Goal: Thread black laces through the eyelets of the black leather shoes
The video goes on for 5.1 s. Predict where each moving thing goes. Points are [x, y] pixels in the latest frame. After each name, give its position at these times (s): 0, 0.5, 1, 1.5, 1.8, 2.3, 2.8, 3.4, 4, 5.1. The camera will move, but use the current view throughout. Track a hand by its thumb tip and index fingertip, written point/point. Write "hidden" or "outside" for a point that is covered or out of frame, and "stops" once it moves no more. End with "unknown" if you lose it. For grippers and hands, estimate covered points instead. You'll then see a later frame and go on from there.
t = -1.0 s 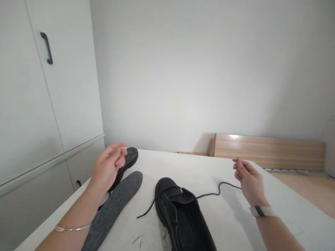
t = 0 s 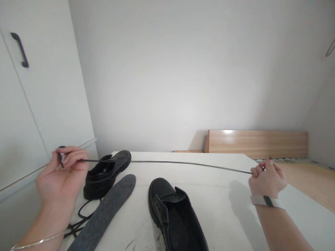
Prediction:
black shoelace: [170, 162] [166, 185] [159, 183] [160, 181] [160, 182] [162, 181] [166, 179] [166, 179] [168, 179] [170, 175]
black leather shoe: [174, 216] [174, 216] [174, 216] [174, 216] [174, 216] [176, 211] [176, 209] [175, 204] [174, 203] [169, 195]
left hand: [67, 151]/[56, 151] [95, 152]/[90, 145] [148, 173]/[152, 170] [152, 190]/[152, 192] [151, 207]/[150, 205] [158, 196]/[156, 199] [160, 192]/[150, 192] [159, 196]/[159, 199] [163, 193]/[167, 190] [158, 193]/[164, 196]

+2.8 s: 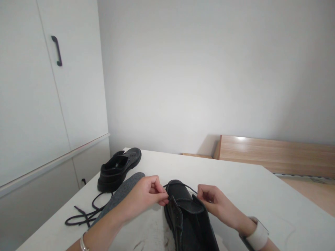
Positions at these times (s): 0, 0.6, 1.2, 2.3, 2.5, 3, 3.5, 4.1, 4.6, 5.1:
black shoelace: [178, 183] [178, 183] [180, 183] [183, 180] [185, 182] [200, 185] [188, 178] [208, 109] [204, 92] [211, 72]
black leather shoe: [188, 218] [187, 211] [186, 210] [181, 201] [183, 199] [182, 184] [178, 187] [186, 188] [186, 186] [186, 185]
left hand: [172, 196]/[162, 195] [171, 199]/[170, 203] [175, 198]/[179, 194] [170, 197]/[176, 201] [180, 186]/[185, 190] [195, 172]/[185, 157] [177, 176]/[173, 178] [192, 168]/[190, 188] unknown
right hand: [195, 201]/[204, 205] [197, 198]/[202, 206] [194, 195]/[187, 192] [194, 198]/[186, 199] [188, 185]/[185, 189] [194, 167]/[193, 172] [190, 160]/[190, 167] [228, 71]/[228, 68] [209, 46]/[210, 41] [216, 29]/[218, 25]

